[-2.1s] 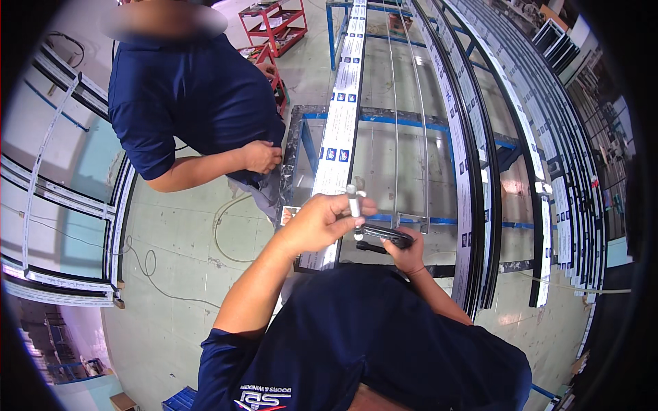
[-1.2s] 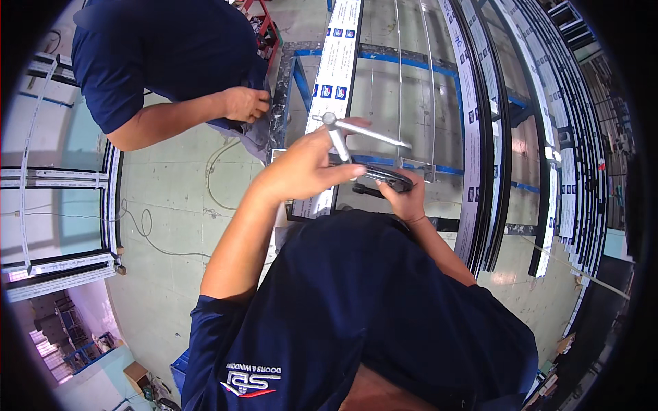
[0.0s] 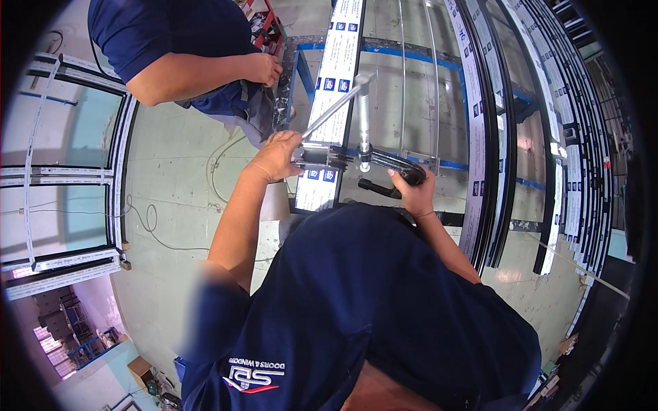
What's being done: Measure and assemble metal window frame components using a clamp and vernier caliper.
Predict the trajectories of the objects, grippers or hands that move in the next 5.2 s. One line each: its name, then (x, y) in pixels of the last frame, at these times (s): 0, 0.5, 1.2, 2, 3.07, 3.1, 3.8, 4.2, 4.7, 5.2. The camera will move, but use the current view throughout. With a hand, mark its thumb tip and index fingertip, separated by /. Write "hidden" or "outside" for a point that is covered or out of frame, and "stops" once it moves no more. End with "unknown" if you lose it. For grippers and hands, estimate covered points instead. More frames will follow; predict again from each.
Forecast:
left hand: (298, 169)/(306, 137) (298, 170)/(306, 143) (303, 169)/(311, 146) (291, 169)/(297, 133) (275, 185)/(266, 179) (271, 187)/(261, 183) (263, 201)/(269, 201) (277, 180)/(269, 171) (303, 177)/(314, 168) (296, 174)/(292, 175)

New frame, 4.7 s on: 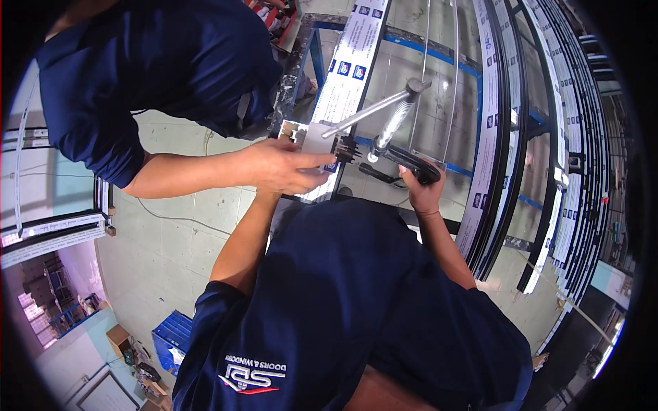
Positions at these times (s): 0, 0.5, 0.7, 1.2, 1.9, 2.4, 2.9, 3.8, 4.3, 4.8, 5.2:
black C-clamp with silver T-handle screw: (393, 153) (393, 153) (394, 153) (406, 151) (408, 154) (399, 159) (391, 157) (386, 153) (385, 152) stops
left hand: (301, 163)/(313, 154) (293, 158)/(288, 158) (289, 160)/(288, 157) (299, 164)/(296, 163) (323, 165)/(324, 163) (321, 164)/(327, 170) (309, 145)/(336, 162) (317, 147)/(329, 167) (299, 205)/(298, 197) (366, 160)/(362, 121) (382, 142)/(381, 109)
right hand: (399, 168)/(406, 169) (402, 167)/(406, 170) (403, 168)/(407, 169) (411, 170)/(415, 165) (413, 170)/(419, 170) (405, 175)/(413, 172) (401, 172)/(410, 172) (401, 170)/(408, 172) (395, 168)/(403, 165) (394, 168)/(399, 169) (386, 166)/(394, 164)

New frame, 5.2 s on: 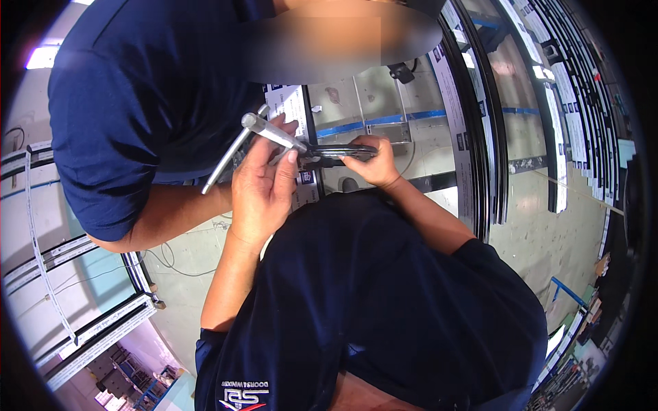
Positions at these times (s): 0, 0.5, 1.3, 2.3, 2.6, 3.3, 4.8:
black C-clamp with silver T-handle screw: (319, 150) (317, 147) (314, 148) (293, 147) (294, 147) (293, 150) (303, 149)
left hand: (294, 153)/(282, 120) (295, 141)/(295, 123) (301, 151)/(288, 123) (266, 141)/(260, 130) (261, 145)/(250, 137) (258, 147)/(249, 127) (289, 180)/(272, 145)
right hand: (342, 157)/(350, 151) (336, 153)/(344, 149) (333, 157)/(340, 146) (316, 156)/(324, 144) (318, 155)/(325, 142) (319, 156)/(326, 146) (318, 156)/(323, 150)

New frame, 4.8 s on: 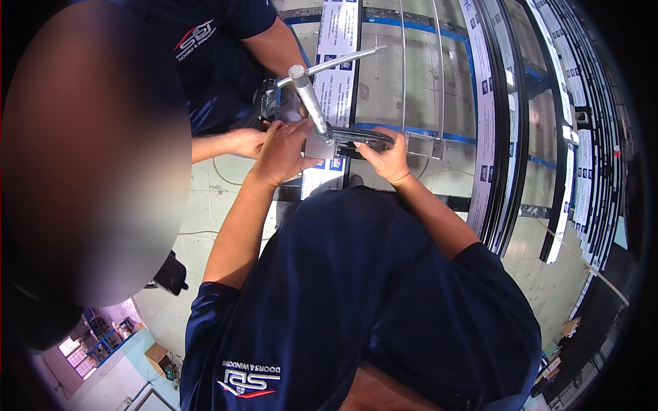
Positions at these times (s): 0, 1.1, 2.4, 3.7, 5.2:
left hand: (319, 161)/(312, 122) (324, 160)/(317, 130) (336, 131)/(313, 107) (320, 127)/(315, 110) (289, 123)/(322, 88)

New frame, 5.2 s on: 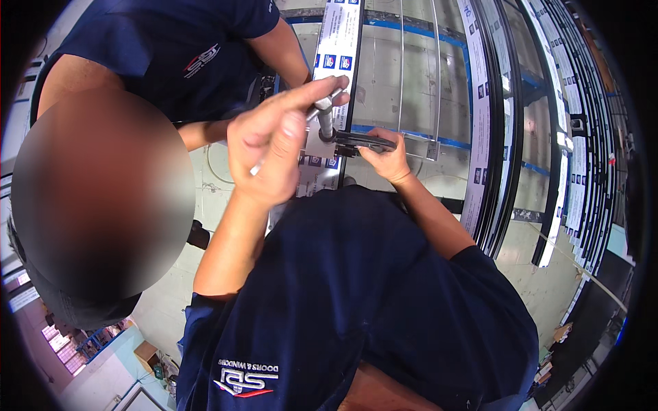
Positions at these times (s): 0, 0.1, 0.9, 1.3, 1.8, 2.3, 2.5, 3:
left hand: (296, 111)/(327, 82) (276, 99)/(332, 85) (244, 78)/(295, 94) (283, 49)/(320, 78) (355, 113)/(314, 69) (279, 217)/(281, 214) (255, 227)/(255, 227) (233, 264)/(232, 260)
right hand: (360, 148)/(366, 142) (359, 148)/(364, 144) (359, 147)/(366, 145) (359, 151)/(366, 145) (358, 149)/(365, 147) (373, 159)/(394, 137) (383, 171)/(398, 163) (328, 167)/(335, 166)

